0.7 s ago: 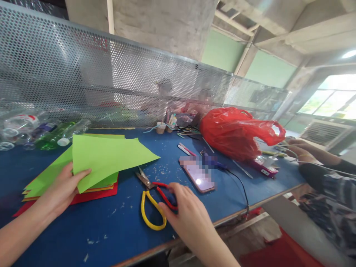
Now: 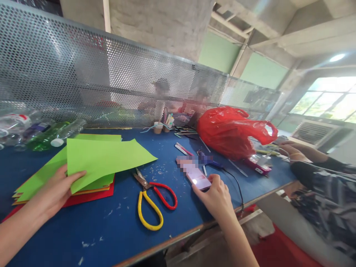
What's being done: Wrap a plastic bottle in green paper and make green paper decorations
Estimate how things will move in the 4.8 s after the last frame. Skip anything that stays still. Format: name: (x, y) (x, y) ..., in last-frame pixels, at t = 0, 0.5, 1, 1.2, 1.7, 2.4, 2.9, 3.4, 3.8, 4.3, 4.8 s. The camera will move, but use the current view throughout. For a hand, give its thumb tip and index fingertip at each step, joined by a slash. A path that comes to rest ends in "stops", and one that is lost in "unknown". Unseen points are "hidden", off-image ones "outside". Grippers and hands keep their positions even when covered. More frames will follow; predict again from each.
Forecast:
pink smartphone: (195, 174) (200, 171) (202, 169) (203, 168) (206, 167) (204, 166) (204, 166) (203, 166) (207, 164) stops
blue hot glue gun: (208, 160) (208, 160) hidden hidden hidden (216, 156) (182, 175) (183, 175) (183, 175) (185, 176) (188, 172)
left hand: (90, 170)/(88, 160) (90, 170)/(89, 159) (90, 170)/(90, 160) (90, 170)/(90, 160) (91, 171)/(89, 159) (92, 170)/(89, 160) (91, 170)/(87, 159) (92, 171)/(90, 161) (91, 170)/(89, 160) (88, 169)/(84, 159) (78, 171)/(82, 160)
right hand: (196, 184)/(207, 180) (201, 181)/(212, 177) (203, 178)/(214, 172) (203, 177)/(215, 172) (208, 174)/(218, 169) (229, 161)/(222, 155) (194, 182)/(187, 175) (203, 174)/(212, 160) (209, 173)/(217, 159) (193, 180)/(188, 173) (166, 191)/(171, 186)

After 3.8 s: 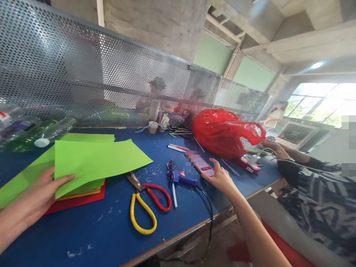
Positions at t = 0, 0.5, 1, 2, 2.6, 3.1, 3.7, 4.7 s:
green paper sheet: (95, 159) (93, 159) (96, 156) (110, 162) (90, 181) (103, 170) (97, 174) (110, 188)
red and yellow scissors: (142, 196) (142, 196) (142, 196) (179, 165) (157, 170) (151, 156) stops
left hand: (80, 173)/(77, 162) (76, 171)/(72, 161) (64, 174)/(69, 162) (54, 168)/(63, 161) (62, 140)/(69, 141) (92, 205)/(106, 176) (87, 209)/(98, 198) (67, 232)/(52, 253)
right hand: (203, 173)/(210, 159) (187, 180)/(183, 173) (160, 193)/(166, 187) (163, 167)/(156, 159) (155, 174)/(160, 174) (149, 158)/(156, 157) (138, 189)/(128, 191) (147, 199)/(152, 201)

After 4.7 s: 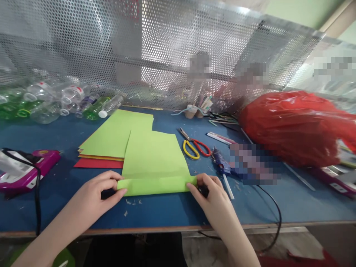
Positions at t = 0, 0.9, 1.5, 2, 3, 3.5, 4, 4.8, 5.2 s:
left hand: (126, 188)/(117, 198) (128, 183)/(116, 193) (128, 182)/(115, 192) (121, 186)/(143, 188) (133, 209)/(146, 193) (121, 214)/(132, 196) (111, 209)/(120, 197) (127, 196)/(137, 191) (119, 190)/(127, 192)
right hand: (190, 183)/(194, 187) (187, 180)/(193, 186) (187, 179)/(194, 185) (188, 179)/(191, 184) (169, 202)/(159, 188) (201, 201)/(189, 188) (208, 201)/(198, 189) (170, 200)/(160, 192) (180, 190)/(174, 188)

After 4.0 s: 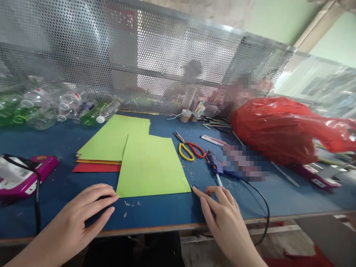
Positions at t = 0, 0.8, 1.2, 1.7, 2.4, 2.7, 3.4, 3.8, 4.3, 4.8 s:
green paper sheet: (151, 167) (150, 167) (150, 165) (148, 154) (165, 126) (157, 145) (133, 148) (140, 159) (140, 156) (141, 159)
left hand: (111, 211)/(120, 199) (127, 197)/(136, 192) (119, 192)/(126, 193) (117, 167)/(118, 168) (118, 132)/(129, 145) (113, 133)/(124, 133) (93, 134)/(88, 121) (134, 168)/(134, 159) (124, 191)/(132, 187) (138, 199)/(144, 195)
right hand: (203, 198)/(193, 188) (167, 199)/(158, 192) (177, 189)/(171, 188) (182, 174)/(175, 171) (201, 116)/(198, 113) (186, 123)/(182, 121) (171, 159)/(169, 152) (169, 159)/(173, 159) (176, 147)/(176, 148) (147, 185)/(150, 196)

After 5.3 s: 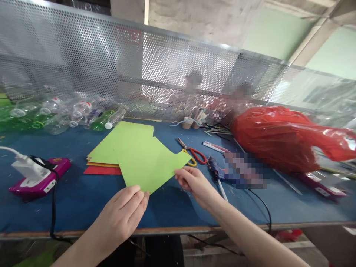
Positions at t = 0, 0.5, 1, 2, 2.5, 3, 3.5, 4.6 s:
green paper sheet: (149, 163) (147, 171) (146, 171) (153, 143) (155, 149) (149, 148) (150, 147) (161, 154)
right hand: (175, 170)/(178, 178) (178, 166)/(182, 172) (178, 165)/(182, 172) (179, 153)/(178, 158) (178, 154)/(177, 160) (174, 156)/(174, 147) (175, 162)/(167, 160) (177, 139)/(162, 146)

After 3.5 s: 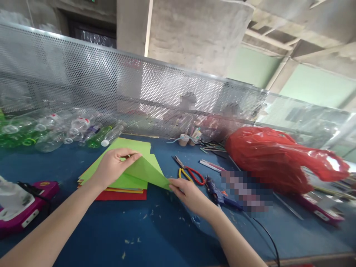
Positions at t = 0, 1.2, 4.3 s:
green paper sheet: (147, 169) (158, 179) (146, 169)
red and yellow scissors: (186, 171) (186, 171) (166, 228)
left hand: (140, 155)/(141, 156) (149, 175)/(156, 167) (137, 153)/(140, 149)
right hand: (172, 185)/(164, 183) (174, 162)/(159, 168) (166, 222)/(157, 257)

